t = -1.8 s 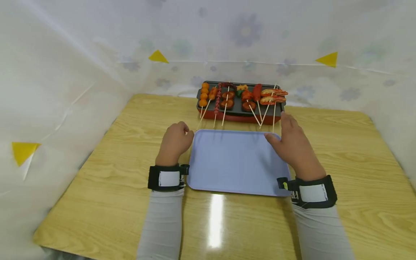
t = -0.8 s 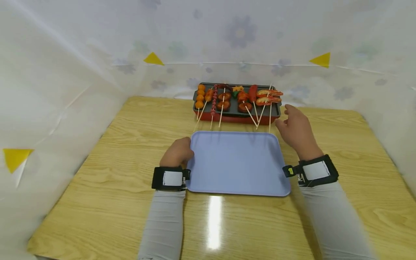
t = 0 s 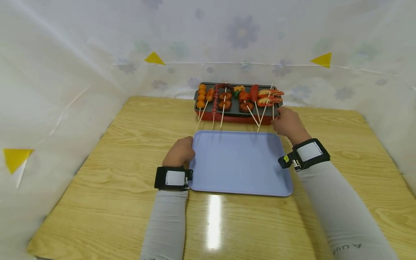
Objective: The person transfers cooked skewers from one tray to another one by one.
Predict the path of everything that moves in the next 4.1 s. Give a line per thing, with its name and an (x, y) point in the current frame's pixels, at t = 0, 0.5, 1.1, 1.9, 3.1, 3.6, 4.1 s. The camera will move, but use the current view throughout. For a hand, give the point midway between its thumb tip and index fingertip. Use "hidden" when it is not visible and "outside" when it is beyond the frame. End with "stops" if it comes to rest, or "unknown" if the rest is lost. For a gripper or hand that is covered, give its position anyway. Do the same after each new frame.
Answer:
shrimp skewer: (273, 97) (274, 98) (280, 92) (285, 93) (285, 122) (277, 137) (274, 144)
right hand: (277, 117) (281, 122) (288, 119) (287, 121) (290, 153) (286, 168) (284, 172)

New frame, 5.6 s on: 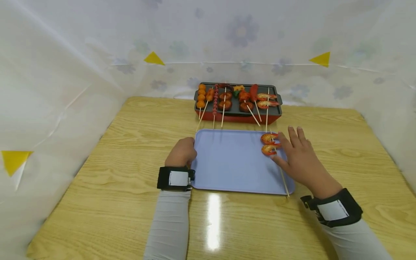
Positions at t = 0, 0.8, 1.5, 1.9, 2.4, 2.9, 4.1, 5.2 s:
shrimp skewer: (267, 101) (267, 101) (266, 101) (269, 101) (272, 103) (270, 102) (278, 106) (267, 140)
right hand: (279, 145) (277, 116) (272, 112) (273, 118) (272, 124) (270, 125) (280, 128) (275, 164)

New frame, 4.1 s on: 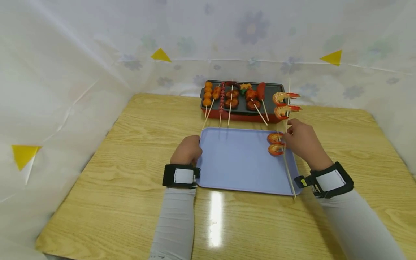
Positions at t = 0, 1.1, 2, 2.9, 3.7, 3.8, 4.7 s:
shrimp skewer: (286, 105) (274, 140) (270, 144) stops
right hand: (288, 128) (282, 164) (275, 165) (272, 148) (283, 120) (281, 114) (267, 106)

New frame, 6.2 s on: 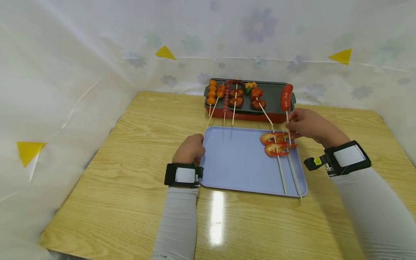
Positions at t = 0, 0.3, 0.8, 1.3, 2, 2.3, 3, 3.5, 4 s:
red sausage skewer: (286, 97) (280, 115) (267, 134) (264, 137) (260, 141) stops
right hand: (288, 124) (285, 142) (275, 160) (272, 163) (267, 167) (268, 164) (268, 148) (277, 133) (275, 105)

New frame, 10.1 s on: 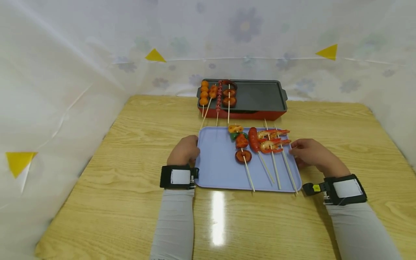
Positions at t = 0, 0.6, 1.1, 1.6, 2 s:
left hand: (199, 149) (199, 148) (199, 149) (220, 112) (228, 109)

